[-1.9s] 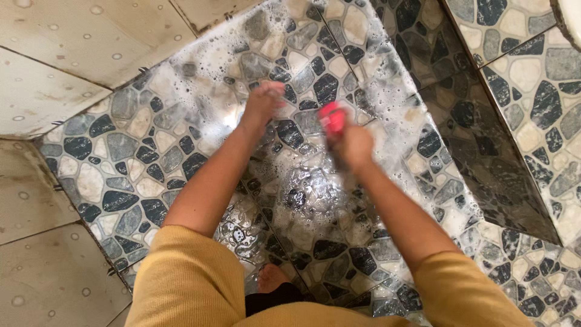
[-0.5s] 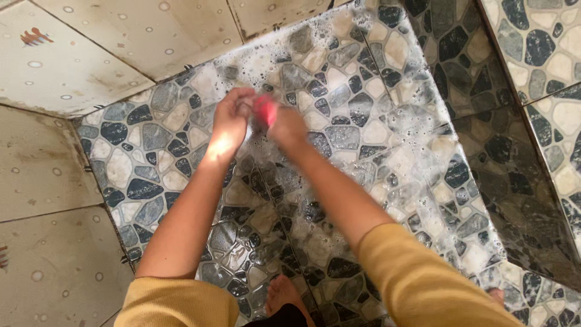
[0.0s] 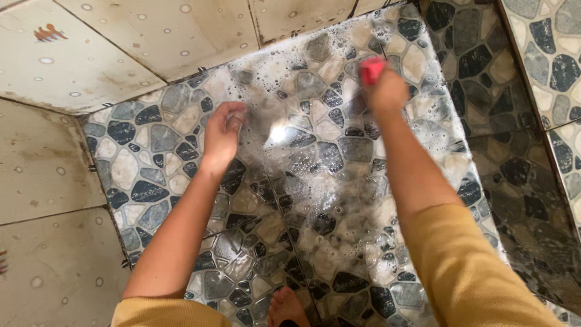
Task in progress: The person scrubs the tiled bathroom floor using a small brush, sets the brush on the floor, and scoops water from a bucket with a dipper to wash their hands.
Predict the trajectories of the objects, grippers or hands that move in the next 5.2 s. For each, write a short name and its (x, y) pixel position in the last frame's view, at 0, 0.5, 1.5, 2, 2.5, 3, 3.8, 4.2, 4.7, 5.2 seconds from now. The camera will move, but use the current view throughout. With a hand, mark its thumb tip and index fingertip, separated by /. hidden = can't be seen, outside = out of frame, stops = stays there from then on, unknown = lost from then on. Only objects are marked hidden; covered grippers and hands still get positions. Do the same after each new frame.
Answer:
small pink-red scrub brush: (373, 74) (337, 42) (338, 29) (235, 80) (224, 132) (373, 109) (336, 153) (305, 191) (304, 207) (422, 179)
left hand: (242, 114)/(245, 104) (249, 88)/(251, 75) (230, 81)/(230, 69) (165, 72)/(165, 63) (196, 95)/(190, 72) (228, 146)/(232, 128) (258, 157)/(254, 136) (290, 152)/(285, 130) (321, 151)/(317, 131) (344, 161)/(342, 144)
right hand: (362, 79)/(376, 76) (337, 58)/(343, 52) (328, 37)/(344, 28) (251, 91)/(253, 89) (237, 143)/(241, 143) (354, 117)/(375, 110) (333, 171)/(343, 155) (313, 204)/(321, 198) (319, 219)/(319, 206) (413, 196)/(429, 185)

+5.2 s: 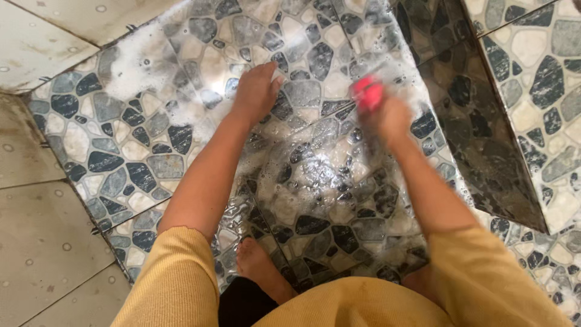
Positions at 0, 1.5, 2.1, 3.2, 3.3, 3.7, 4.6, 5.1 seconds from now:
small pink-red scrub brush: (369, 94) (363, 23) outside outside outside outside outside outside
left hand: (281, 80)/(276, 64) (291, 69)/(285, 43) (290, 47)/(272, 25) (290, 40)/(271, 18) stops
right hand: (362, 113)/(377, 100) (358, 44)/(371, 31) outside outside outside outside outside outside

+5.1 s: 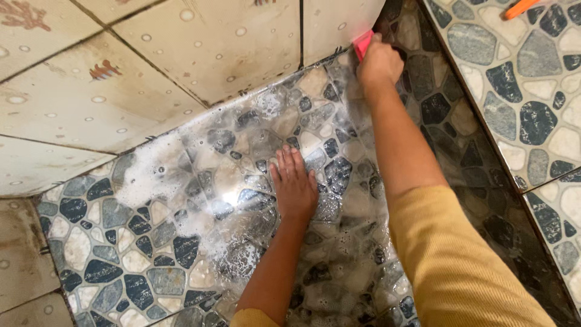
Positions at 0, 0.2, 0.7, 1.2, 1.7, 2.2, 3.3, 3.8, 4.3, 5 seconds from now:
small pink-red scrub brush: (365, 45) (349, 61) (370, 56) (298, 91) (337, 105) (201, 132) (278, 96) (269, 98) (225, 117) (210, 91)
left hand: (311, 170)/(292, 148) (311, 170)/(293, 149) (310, 172)/(292, 150) (315, 178)/(301, 158) (269, 196)/(244, 177) (255, 199)/(229, 182) (255, 195)/(229, 178) stops
right hand: (369, 59)/(379, 44) (341, 78)/(356, 61) (365, 68)/(375, 62) (306, 101)/(312, 102) (325, 114)/(343, 106) (217, 132)/(208, 122) (291, 111)/(279, 87) (279, 111)/(262, 88) (242, 128)/(222, 104) (237, 110)/(213, 86)

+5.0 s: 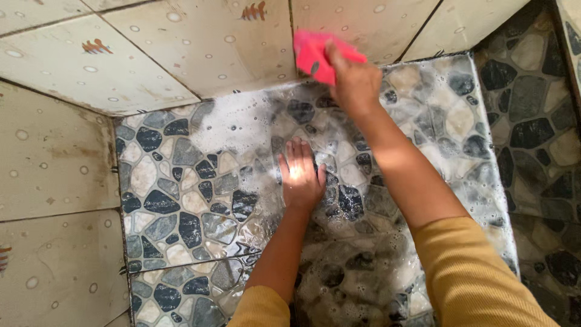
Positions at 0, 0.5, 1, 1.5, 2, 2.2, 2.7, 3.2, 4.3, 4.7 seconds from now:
small pink-red scrub brush: (322, 56) (313, 87) (363, 83) (430, 89) (382, 160) (431, 176) (337, 221) (291, 265) (302, 243) (396, 190)
left hand: (322, 165)/(302, 142) (322, 166)/(303, 143) (320, 168)/(302, 144) (322, 170)/(304, 146) (315, 175)/(298, 150) (308, 188)/(301, 162) (277, 213)/(276, 201) (241, 235)/(248, 216) (264, 234)/(265, 217) (289, 242)/(263, 213)
right hand: (337, 82)/(330, 52) (327, 96)/(319, 82) (370, 101)/(373, 76) (408, 90)/(435, 91) (373, 173)/(393, 166) (411, 184)/(435, 176) (346, 232)/(347, 216) (302, 271)/(303, 254) (310, 257)/(314, 235) (376, 202)/(399, 184)

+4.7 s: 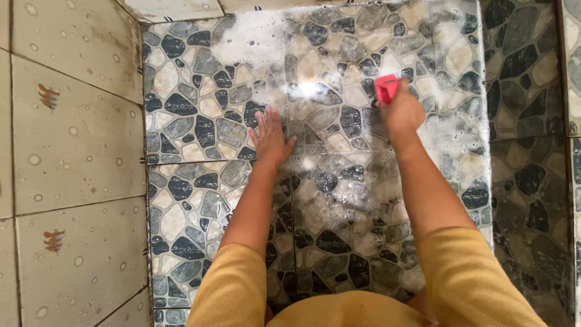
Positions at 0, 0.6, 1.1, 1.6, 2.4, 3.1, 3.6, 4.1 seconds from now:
small pink-red scrub brush: (388, 91) (347, 77) (291, 65) (359, 10) (322, 8) (269, 17) (382, 40) (362, 95)
left hand: (293, 136)/(273, 110) (298, 138)/(274, 109) (306, 115)/(276, 97) (307, 110)/(277, 94) (309, 108)/(280, 94) (307, 107)/(279, 92) (306, 112)/(280, 97) (289, 118)/(283, 105)
right hand: (370, 102)/(390, 86) (348, 85)/(354, 79) (296, 75)/(305, 70) (348, 14)/(364, 5) (328, 20)/(333, 5) (274, 18)/(272, 19) (372, 49)/(386, 34) (352, 108)/(368, 92)

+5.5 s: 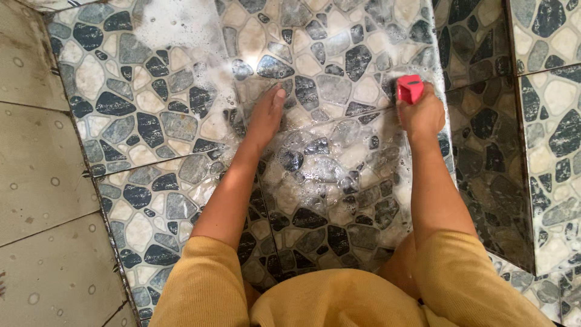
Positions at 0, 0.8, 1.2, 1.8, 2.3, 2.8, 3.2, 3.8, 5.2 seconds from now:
small pink-red scrub brush: (409, 90) (410, 77) (265, 110) (329, 77) (293, 30) (269, 106) (271, 131) (321, 76) outside
left hand: (282, 92)/(279, 84) (258, 79)/(252, 68) (256, 78)/(251, 69) (258, 93)/(254, 88) (213, 93)/(211, 82) (196, 76)/(201, 70) (239, 75)/(241, 68) (279, 72)/(279, 61) (300, 72)/(279, 46)
right hand: (393, 98)/(413, 92) (392, 78)/(416, 73) (274, 113)/(273, 99) (327, 93)/(337, 82) (279, 40)/(297, 30) (279, 117)/(275, 91) (281, 138)/(279, 111) (317, 91)/(327, 78) outside

